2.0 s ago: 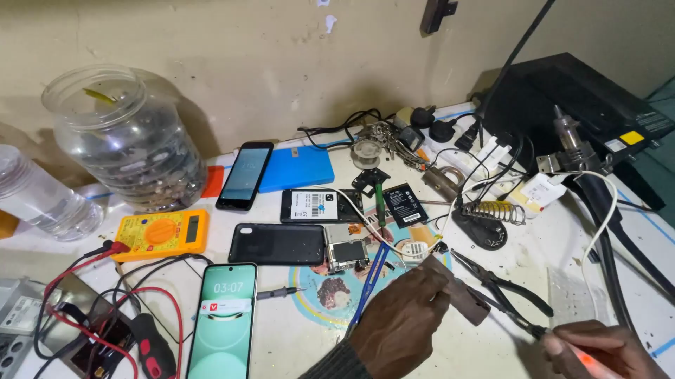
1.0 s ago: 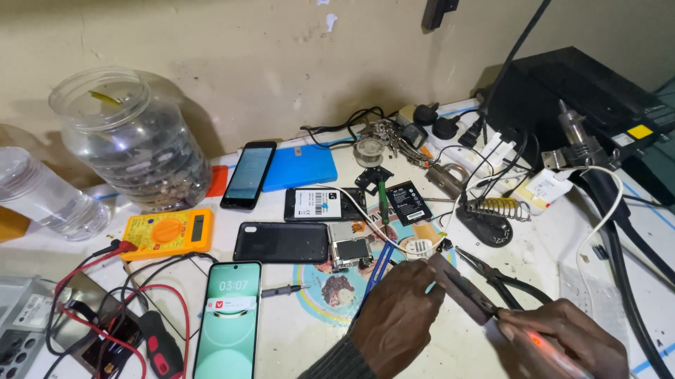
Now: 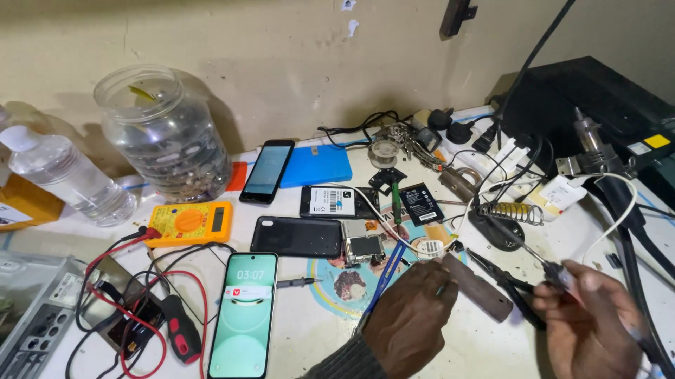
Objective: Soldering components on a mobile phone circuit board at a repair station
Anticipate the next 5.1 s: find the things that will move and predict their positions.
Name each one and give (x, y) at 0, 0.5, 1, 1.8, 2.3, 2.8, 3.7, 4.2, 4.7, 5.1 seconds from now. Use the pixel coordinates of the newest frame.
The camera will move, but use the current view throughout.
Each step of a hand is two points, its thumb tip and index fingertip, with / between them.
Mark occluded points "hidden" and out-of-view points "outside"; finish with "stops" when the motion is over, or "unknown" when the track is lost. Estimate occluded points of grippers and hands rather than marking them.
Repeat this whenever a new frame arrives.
soldering iron with translucent handle: (567, 282) (458, 213) (467, 221) (462, 222) (470, 215) (477, 220) (464, 235) (427, 245) (417, 241) (422, 242)
large silver-edged smartphone: (244, 315) (244, 315) (244, 315) (237, 302) (189, 285) (163, 289) (153, 314) stops
brown sandpaper strip: (478, 288) (458, 280) (458, 280) (458, 280) (458, 280) (458, 280) (458, 280) hidden hidden hidden
left hand: (436, 317)/(455, 284) (336, 283)/(349, 267) (338, 294)/(341, 285) (266, 313)/(201, 259) (222, 294)/(147, 256) (197, 275)/(144, 258) (345, 275)/(357, 258) (348, 277)/(356, 266) (352, 277)/(357, 270) (335, 269)/(337, 263)
right hand: (585, 275)/(569, 267) (445, 216)/(440, 202) (459, 223)/(459, 215) (455, 222)/(456, 215) (459, 225)/(466, 207) (471, 214)/(467, 211) (454, 236)/(453, 226) (417, 253)/(420, 236) (400, 247)/(402, 229) (407, 247)/(411, 227)

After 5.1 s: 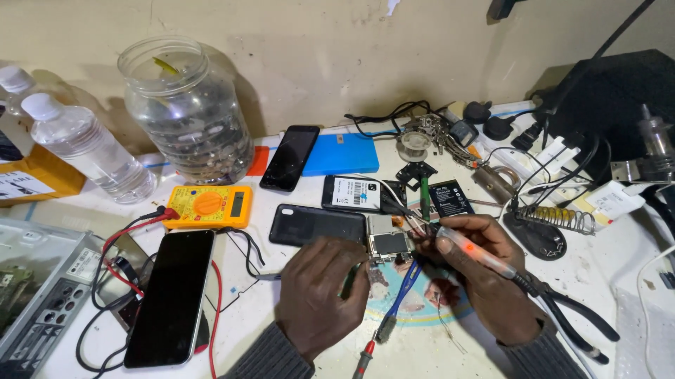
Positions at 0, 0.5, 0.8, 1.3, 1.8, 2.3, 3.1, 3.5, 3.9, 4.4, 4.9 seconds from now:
soldering iron with translucent handle: (458, 240) (493, 258) (481, 279) (480, 281) (477, 282) (476, 285) (487, 290) (493, 279) (490, 279) (480, 279) (477, 286)
left hand: (362, 263)/(366, 257) (369, 273)/(377, 237) (374, 266)/(388, 245) stops
right hand: (441, 245)/(445, 223) (486, 258)/(478, 244) (470, 281)/(466, 269) (467, 283)/(468, 275) (464, 283)/(463, 276) (463, 283)/(461, 278) (470, 289)/(470, 284) (478, 279)/(478, 270) (476, 278)/(476, 270) (468, 277)/(466, 269) (460, 281)/(461, 278)

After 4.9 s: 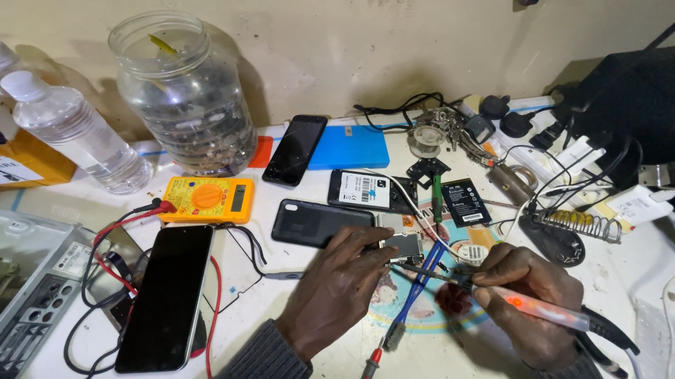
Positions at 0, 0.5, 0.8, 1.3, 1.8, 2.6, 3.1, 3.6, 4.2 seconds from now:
soldering iron with translucent handle: (498, 294) (515, 287) (517, 287) (586, 281) (658, 359) (580, 269) (560, 226) (483, 254) (456, 261)
brown sandpaper strip: hidden hidden hidden (524, 296) (539, 308) (562, 321) stops
thin piece of solder wire: (457, 330) (457, 330) (457, 330) (457, 330) (457, 330) (457, 330) (442, 311) (425, 289) (404, 283)
blue-handled brush: (415, 292) (415, 292) (415, 292) (415, 292) (415, 292) (417, 298) (415, 297) (424, 323) (424, 323)
left hand: (382, 269)/(398, 247) (383, 267)/(397, 248) (384, 267)/(395, 246) (400, 277)/(408, 251) (475, 319)/(508, 299) (414, 291)/(445, 283) outside (373, 286)/(385, 275) (399, 285)/(398, 292)
right hand: (479, 288)/(480, 285) (497, 288)/(499, 279) (504, 286)/(503, 278) (562, 277)/(564, 265) (625, 342)/(639, 347) (562, 258)/(562, 253) (552, 213)/(546, 210) (448, 292)/(454, 246) (422, 280)/(424, 247)

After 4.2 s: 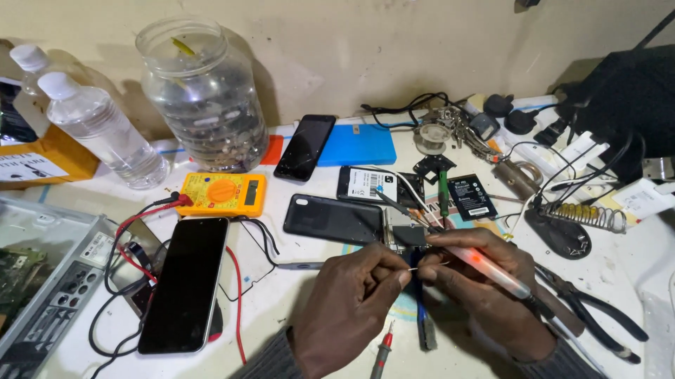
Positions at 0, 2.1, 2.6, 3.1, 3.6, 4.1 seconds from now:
soldering iron with translucent handle: (462, 249) (486, 237) (489, 239) (504, 236) (491, 244) (494, 240)
thin piece of solder wire: (412, 271) hidden hidden (423, 363) (406, 251) (393, 249)
right hand: (430, 268)/(431, 237) (452, 244)/(453, 220) (466, 237)/(459, 219) (484, 236)/(476, 208) (470, 240)/(463, 217) (474, 240)/(484, 216)

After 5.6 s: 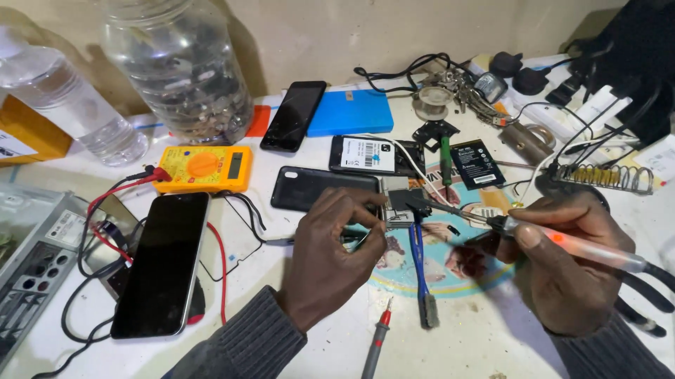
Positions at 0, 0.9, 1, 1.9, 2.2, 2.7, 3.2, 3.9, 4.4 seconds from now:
soldering iron with translucent handle: (534, 231) (536, 240) (534, 242) stops
thin piece of solder wire: (383, 217) (399, 224) stops
left hand: (380, 231)/(376, 239) (394, 236)/(389, 244) (393, 240)/(386, 246) (392, 236)/(385, 245) (391, 239)/(385, 247) (391, 240)/(382, 248) (391, 233)/(395, 231) (391, 242)/(383, 249) (390, 242)/(383, 246)
right hand: (526, 230)/(527, 216) (537, 239)/(531, 229) (534, 237)/(527, 232) (522, 240)/(517, 228) (523, 243)/(517, 230) (521, 239)/(515, 224) (519, 237)/(513, 223) (531, 247)/(516, 223) (520, 239)/(514, 221)

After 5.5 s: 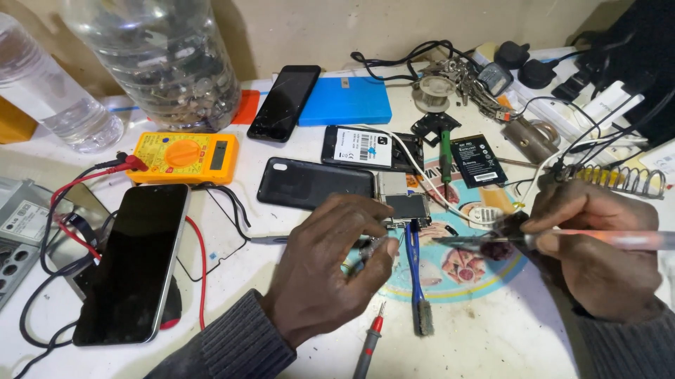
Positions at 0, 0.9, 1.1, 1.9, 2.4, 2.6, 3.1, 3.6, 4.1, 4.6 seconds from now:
soldering iron with translucent handle: (555, 241) (565, 250) (577, 248) (545, 258) (544, 256) (544, 256) (543, 254) (544, 251) stops
left hand: (393, 244)/(381, 242) (386, 241)/(397, 206) (391, 240)/(398, 204) (393, 230)/(388, 194) stops
right hand: (551, 245)/(535, 228) (553, 245)/(557, 238) (568, 244)/(576, 233) (543, 265)/(547, 242) (541, 260)/(545, 238) (542, 258)/(545, 238) (540, 253)/(540, 235) (541, 255)/(540, 233) (543, 245)/(538, 228) (542, 246)/(538, 230)

